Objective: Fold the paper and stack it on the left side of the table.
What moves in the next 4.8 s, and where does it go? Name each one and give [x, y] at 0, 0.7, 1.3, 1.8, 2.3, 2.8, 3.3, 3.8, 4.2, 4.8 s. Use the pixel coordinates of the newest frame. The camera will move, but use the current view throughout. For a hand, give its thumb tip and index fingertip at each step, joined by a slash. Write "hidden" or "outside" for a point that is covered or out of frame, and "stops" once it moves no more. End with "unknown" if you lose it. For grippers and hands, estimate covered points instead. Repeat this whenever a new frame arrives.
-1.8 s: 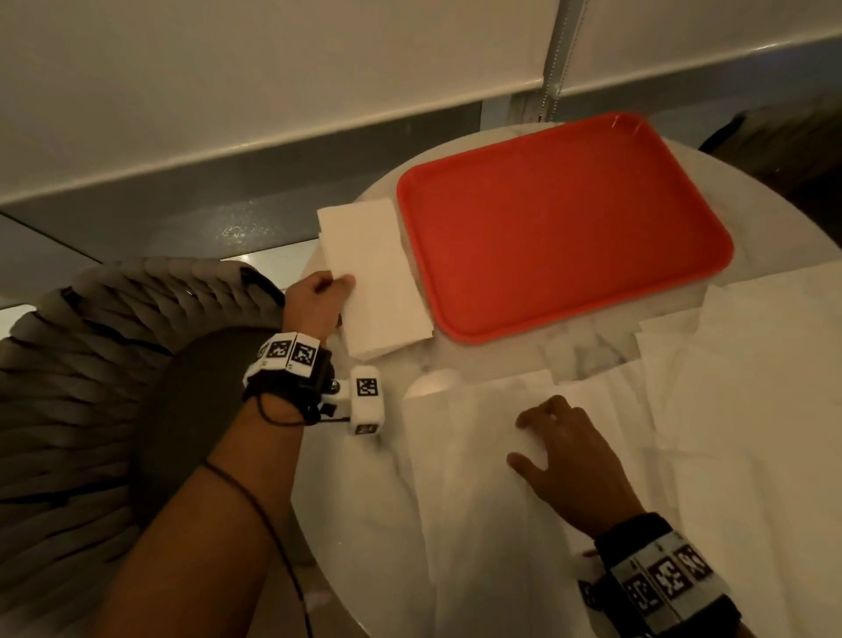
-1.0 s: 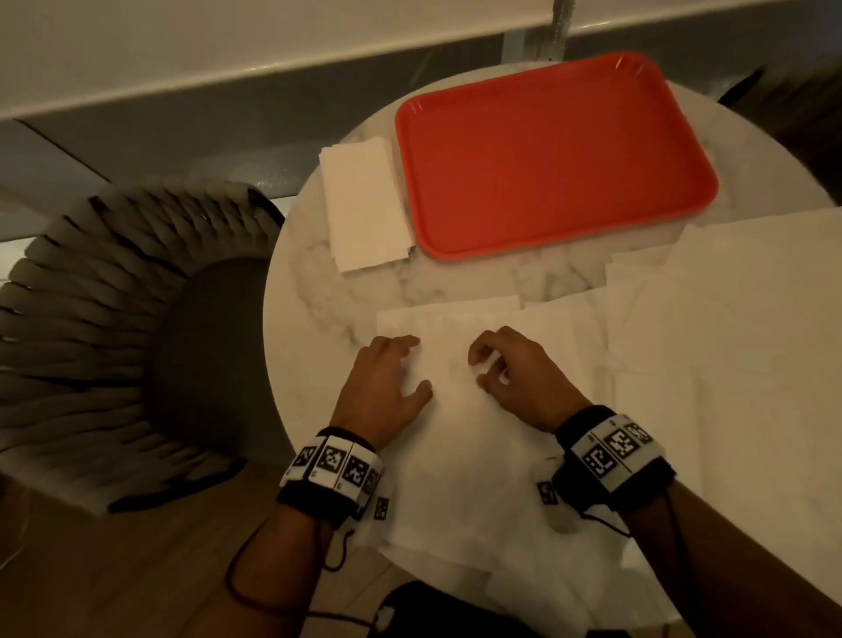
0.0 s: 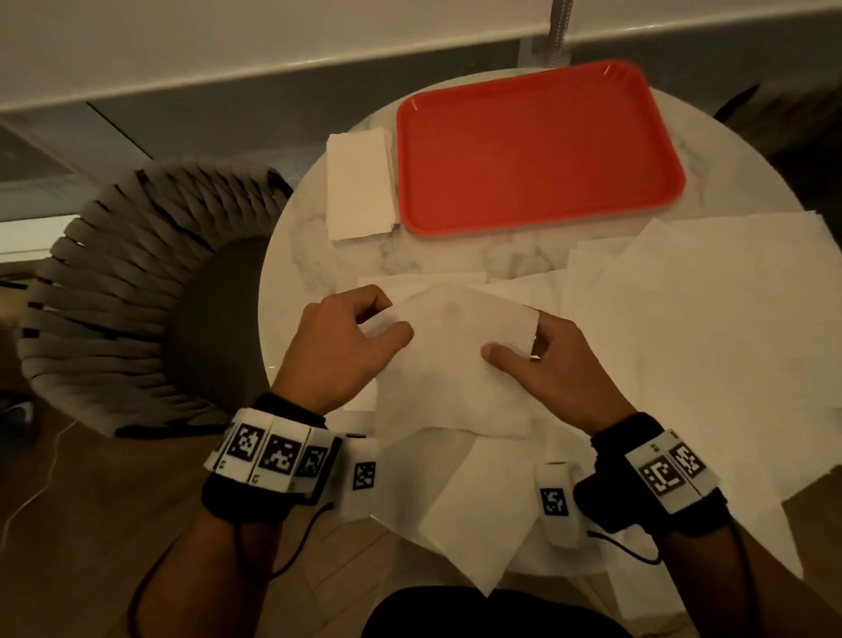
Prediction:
white paper napkin: [454, 362] [455, 324] [355, 181] [360, 186] [360, 186] [360, 186] [360, 186] hidden hidden hidden
white paper napkin: hidden hidden [414, 307] [414, 307] [465, 340] [491, 313] [484, 291] [354, 185] [353, 178] [357, 183]
white paper napkin: hidden hidden hidden hidden hidden hidden hidden [419, 372] [419, 372] [403, 358]
left hand: [406, 325]/[398, 332] [416, 309]/[416, 320] [332, 172]/[333, 182] [396, 285]/[397, 273] [420, 299]/[415, 287] [461, 267]/[452, 256] [423, 222]/[418, 232] [338, 186]/[341, 192] [335, 167]/[331, 177] [372, 287]/[364, 270]
right hand: [484, 343]/[479, 319] [461, 308]/[478, 259] [428, 314]/[442, 287] [531, 324]/[551, 305] [524, 329]/[529, 326] [510, 315]/[511, 312] [486, 289]/[520, 245] [410, 286]/[421, 257] [420, 302]/[428, 274] [408, 292]/[416, 282]

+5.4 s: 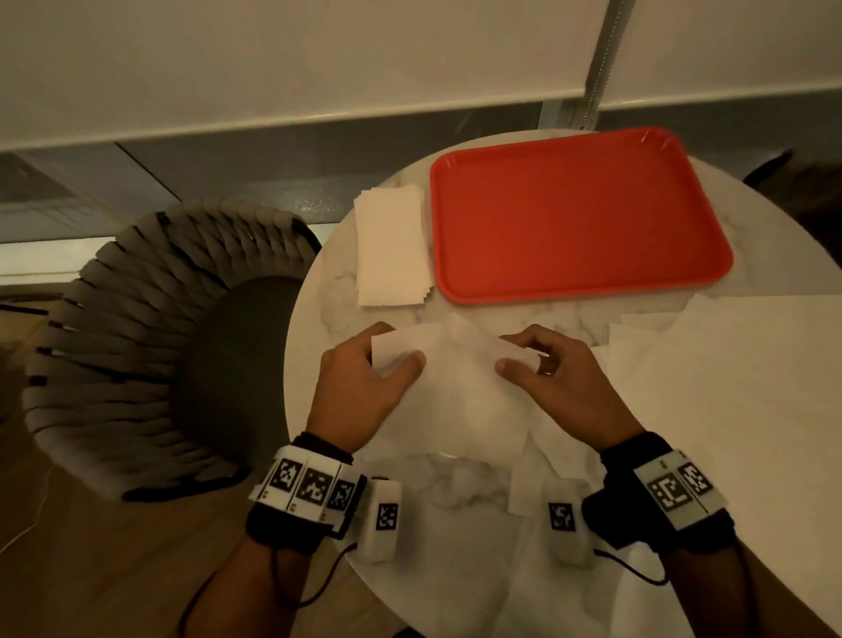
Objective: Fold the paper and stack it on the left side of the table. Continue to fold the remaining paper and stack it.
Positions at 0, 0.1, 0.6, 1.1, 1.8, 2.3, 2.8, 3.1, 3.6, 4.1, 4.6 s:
white paper napkin: [457, 385] [471, 379] [496, 386] [401, 264] [393, 248] [393, 248] [393, 248] [393, 248] [393, 248] [393, 248] hidden
white paper napkin: hidden hidden hidden [537, 386] [558, 438] [595, 443] [593, 433] [546, 427] [582, 430] [470, 354] [388, 237]
left hand: [418, 351]/[419, 345] [438, 358]/[437, 356] [466, 366]/[473, 340] [370, 241]/[376, 245] [382, 261]/[375, 261] [536, 398]/[528, 378] [560, 394]/[573, 376] [504, 383]/[512, 353] [577, 400]/[566, 398] [437, 336]/[436, 335] [359, 226]/[357, 226]
right hand: [500, 364]/[500, 361] [505, 370]/[510, 370] [504, 363]/[522, 328] [503, 294]/[515, 274] [552, 384]/[544, 361] [579, 380]/[582, 378] [610, 383]/[624, 316] [587, 397]/[578, 350] [586, 362]/[546, 355] [490, 348]/[496, 310] [492, 405]/[495, 379]

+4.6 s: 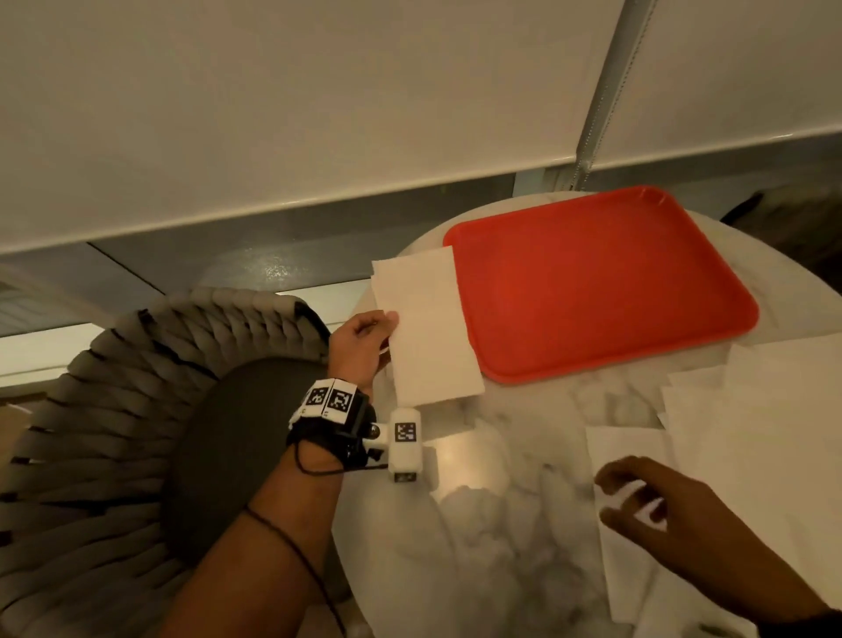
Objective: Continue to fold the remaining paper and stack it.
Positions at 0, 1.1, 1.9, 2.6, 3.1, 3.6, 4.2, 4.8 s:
white paper napkin: hidden outside outside [769, 620] [729, 578] [606, 492] [421, 330] [425, 331]
left hand: [395, 318]/[390, 317] outside outside/[679, 610] [762, 583]/[724, 569] [727, 550]/[707, 548] [583, 477]/[576, 472] [395, 310]/[388, 318] [437, 316]/[413, 321]
right hand: [596, 514]/[594, 485] outside/[720, 591] [762, 619]/[732, 593] [801, 616]/[821, 619] [787, 566]/[795, 579] [630, 477]/[631, 435] [608, 471]/[604, 429] [599, 463]/[601, 446]

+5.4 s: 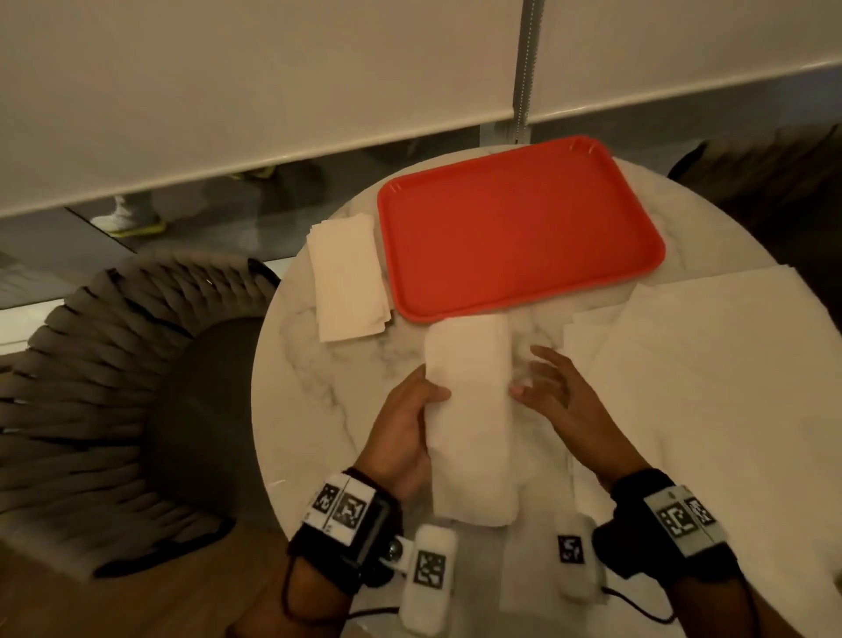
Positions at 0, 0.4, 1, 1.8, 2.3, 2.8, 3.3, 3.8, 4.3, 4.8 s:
white paper napkin: [471, 418] [536, 456] [567, 448] [344, 268] [350, 278] stops
white paper napkin: hidden hidden hidden hidden [662, 529] [662, 529] [689, 536] [764, 532] outside outside
left hand: [453, 397]/[472, 369] [463, 425]/[468, 421] [500, 400]/[493, 401] [319, 271]/[318, 276] [351, 294]/[341, 294] [558, 438]/[545, 409] [574, 439]/[546, 410] [662, 455]/[672, 451] [781, 412]/[804, 447] outside
right hand: [506, 388]/[525, 344] [582, 439]/[565, 408] [572, 431]/[569, 396] [640, 446]/[665, 442] [683, 448]/[706, 431] [748, 470]/[763, 449] [783, 462]/[784, 464] outside outside outside

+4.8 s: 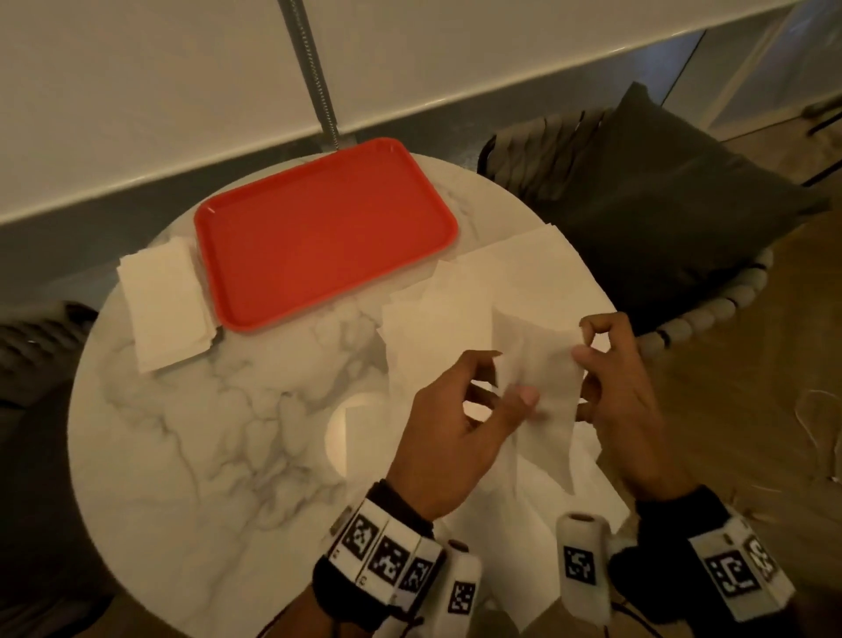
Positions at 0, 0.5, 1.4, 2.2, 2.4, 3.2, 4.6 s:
white paper napkin: [539, 395] [365, 389] [167, 303] [167, 303] [167, 303] [167, 303] hidden
white paper napkin: [378, 483] [378, 483] [378, 483] [383, 478] [364, 481] [393, 456] [167, 302]
left hand: [529, 383]/[517, 357] [313, 387]/[328, 389] [121, 288]/[99, 296] [367, 438]/[346, 420] [343, 430]/[334, 403] [394, 413]/[364, 373] [132, 297]/[124, 309]
right hand: [569, 336]/[571, 336] [350, 347]/[358, 301] [392, 484]/[401, 437] [397, 456]/[395, 422] [382, 449]/[398, 393] [411, 383]/[371, 382] [436, 402]/[430, 396]

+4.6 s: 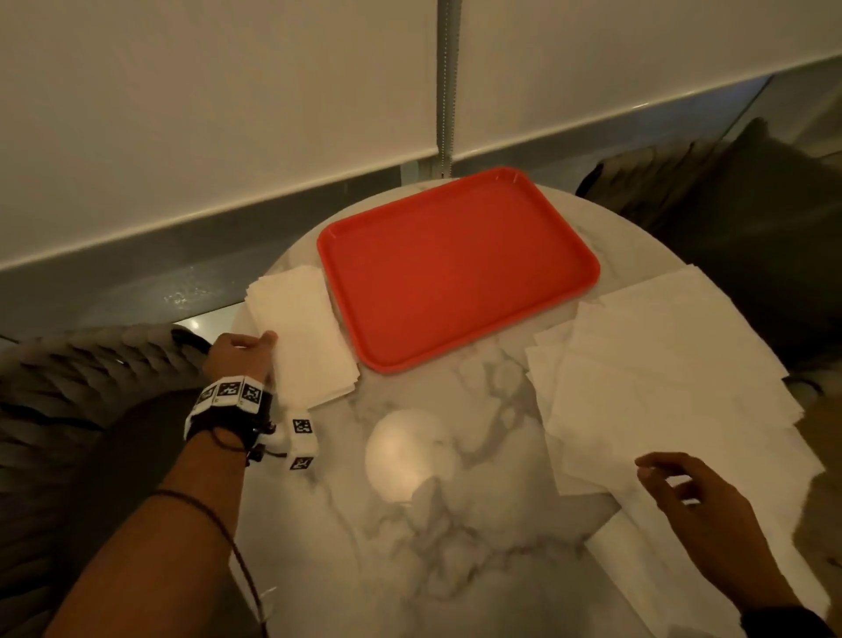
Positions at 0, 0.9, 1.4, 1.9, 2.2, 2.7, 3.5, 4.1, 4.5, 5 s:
white paper napkin: [303, 335] [321, 343] [321, 343] [321, 343] [321, 343] [321, 343] hidden hidden hidden hidden
white paper napkin: [631, 428] [626, 436] [687, 433] [718, 508] [647, 477] [608, 463] [315, 338] [302, 336] stops
left hand: [273, 331]/[260, 341] [569, 495]/[571, 487] [649, 420]/[638, 430] [728, 485]/[708, 437] [646, 473]/[608, 429] [580, 419]/[551, 410] [293, 327]/[294, 343] [298, 359]/[281, 377] [610, 483]/[599, 485] [651, 452]/[634, 448]
right hand: [643, 471]/[638, 465] [678, 422]/[681, 418] [743, 461]/[736, 456] [802, 482]/[732, 391] [708, 464]/[676, 435] [616, 486]/[601, 436] [643, 461]/[636, 449] [684, 522]/[701, 476] [731, 474]/[756, 438] [733, 461]/[743, 426]

